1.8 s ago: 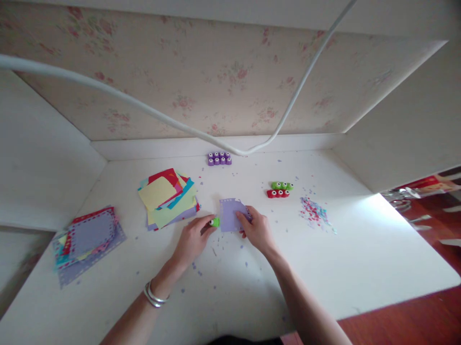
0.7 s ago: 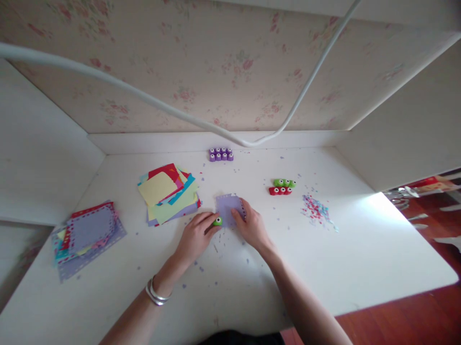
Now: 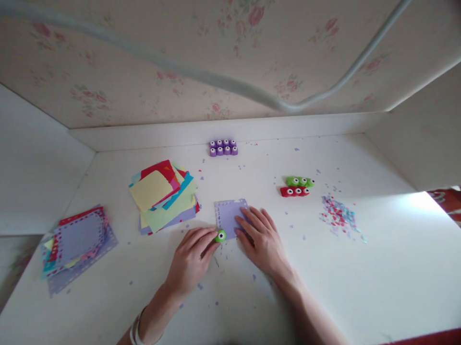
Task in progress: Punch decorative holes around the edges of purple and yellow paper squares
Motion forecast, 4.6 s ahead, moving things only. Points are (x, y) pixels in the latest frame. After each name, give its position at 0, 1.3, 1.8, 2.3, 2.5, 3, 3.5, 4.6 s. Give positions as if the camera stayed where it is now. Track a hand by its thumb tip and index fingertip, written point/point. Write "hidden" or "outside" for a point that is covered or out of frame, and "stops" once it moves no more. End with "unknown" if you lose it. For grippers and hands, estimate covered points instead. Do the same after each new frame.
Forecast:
purple paper square: (230, 218) (231, 218) (231, 223) (232, 229) (234, 236) (237, 239) (239, 236) (237, 235)
green craft punch: (220, 236) (222, 235) (216, 233) (199, 245) (225, 224) (280, 181) (285, 181) (285, 181)
left hand: (217, 244)/(220, 233) (222, 229)/(221, 235) (218, 233)/(218, 238) (197, 256)/(201, 244) (224, 235)/(228, 222) (279, 183)/(286, 180) (286, 182)/(290, 171) (258, 171)/(259, 164)
right hand: (240, 231)/(235, 218) (240, 231)/(235, 219) (241, 235)/(236, 223) (242, 241)/(236, 229) (244, 247)/(237, 235) (250, 240)/(243, 230) (250, 238)/(245, 227) (244, 239)/(251, 214)

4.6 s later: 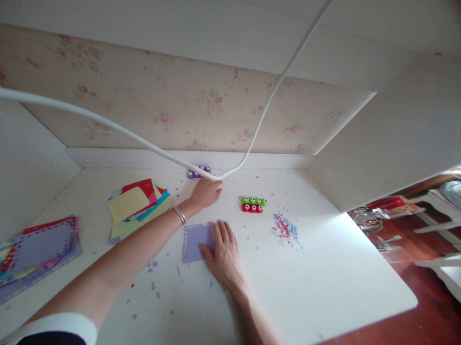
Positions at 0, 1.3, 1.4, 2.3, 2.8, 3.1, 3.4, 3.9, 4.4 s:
purple paper square: (200, 241) (229, 224) (225, 225) (198, 223) (194, 225) (193, 227) (193, 231) (192, 233) (189, 243)
purple craft punch: hidden (211, 193) (206, 207) (176, 238) stops
left hand: (222, 190)/(224, 185) (211, 197)/(208, 195) (209, 211)/(204, 208) (175, 245)/(177, 234) (175, 242)/(173, 233) stops
right hand: (206, 246)/(213, 223) (235, 229)/(244, 217) (233, 230)/(235, 219) (198, 234)/(202, 224) (195, 239)/(196, 231) (195, 240)/(195, 232) (194, 246)/(192, 238) (192, 249)/(193, 236) (193, 248)/(188, 238)

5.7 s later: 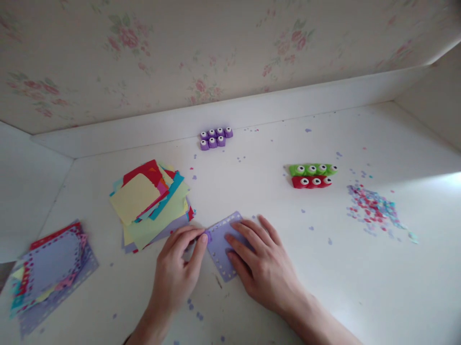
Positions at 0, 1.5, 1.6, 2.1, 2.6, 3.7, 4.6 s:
purple paper square: (228, 245) (231, 246) (230, 248) (232, 247) (234, 264) (247, 243) (247, 233)
purple craft punch: (207, 237) (227, 206) (251, 194) (314, 151) (330, 159) (322, 161) (322, 161)
purple craft punch: (221, 141) (221, 141) (221, 141) (221, 141) (221, 141) hidden (211, 224)
left hand: (203, 239)/(205, 234) (231, 214)/(231, 203) (254, 199)/(257, 191) (311, 155)/(315, 155) (323, 158)/(329, 160) (238, 148)/(234, 138) (208, 237)/(209, 223)
right hand: (234, 253)/(226, 239) (238, 252)/(229, 238) (237, 253)/(229, 238) (236, 255)/(230, 240) (237, 252)/(234, 243) (269, 236)/(265, 225) (267, 234)/(265, 208)

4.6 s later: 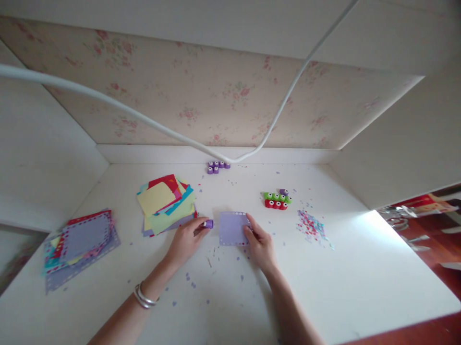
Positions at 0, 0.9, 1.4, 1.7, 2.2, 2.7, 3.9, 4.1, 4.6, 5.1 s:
purple paper square: (233, 228) (227, 230) (229, 233) (230, 234) (229, 230) (230, 230) (225, 232) stops
right hand: (245, 227)/(247, 214) (240, 229)/(239, 214) (241, 230)/(242, 215) (242, 232)/(244, 217) (241, 229)/(245, 216) (241, 228)/(245, 216) (230, 236)/(227, 227) stops

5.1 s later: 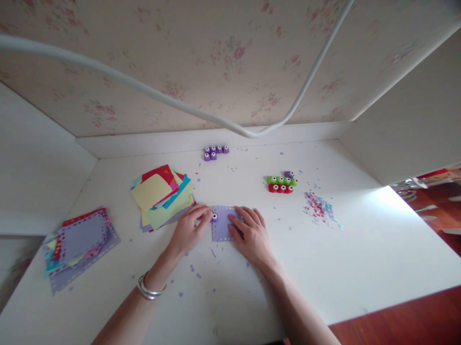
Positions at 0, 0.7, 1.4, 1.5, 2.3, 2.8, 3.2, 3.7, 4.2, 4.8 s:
purple paper square: (226, 223) (225, 223) (226, 225) (226, 224) (227, 231) (227, 222) (229, 223) (241, 225) stops
purple craft punch: (214, 218) (214, 215) (197, 217) (206, 204) (284, 172) stops
purple craft punch: (213, 156) (213, 156) (213, 156) (213, 156) (213, 156) (213, 156) (216, 167) (219, 184) (216, 214) (219, 219)
left hand: (211, 215)/(214, 212) (216, 214)/(213, 218) (202, 219)/(203, 213) (210, 209)/(212, 203) (282, 173)/(285, 175) (252, 159)/(255, 159) (211, 160)/(218, 158) (222, 185)/(219, 186) (216, 220)/(219, 211) (219, 224)/(223, 215)
right hand: (232, 226)/(228, 217) (232, 227)/(228, 217) (233, 226)/(227, 217) (233, 227)/(228, 217) (233, 224)/(229, 219) (235, 222)/(233, 209) (233, 221)/(241, 206) (256, 213)/(255, 206) (258, 216)/(251, 214) (256, 217)/(248, 212)

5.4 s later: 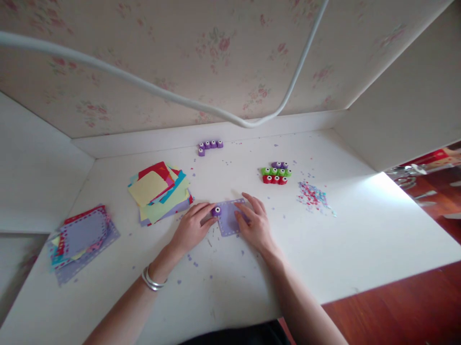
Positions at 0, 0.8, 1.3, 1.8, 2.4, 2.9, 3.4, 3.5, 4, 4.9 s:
purple paper square: (231, 218) (229, 218) (229, 216) (227, 217) (228, 217) (229, 216) (229, 216) (230, 217) (232, 228) (234, 221)
purple craft punch: (216, 211) (216, 210) (216, 208) (206, 213) (219, 182) (248, 171) (271, 162) stops
purple craft punch: (202, 152) (202, 152) (202, 152) (202, 152) (202, 152) (202, 152) (202, 152) (202, 152) (200, 152) (207, 202)
left hand: (215, 217)/(217, 205) (214, 212)/(217, 205) (217, 207)/(216, 211) (205, 208)/(205, 213) (224, 184)/(223, 181) unknown
right hand: (239, 213)/(233, 205) (234, 216)/(229, 210) (234, 216)/(229, 210) (235, 215)/(229, 210) (234, 215)/(229, 209) (235, 210)/(230, 207) (236, 210)/(232, 203) (236, 210)/(238, 196) (248, 206)/(243, 204) (247, 210)/(245, 210)

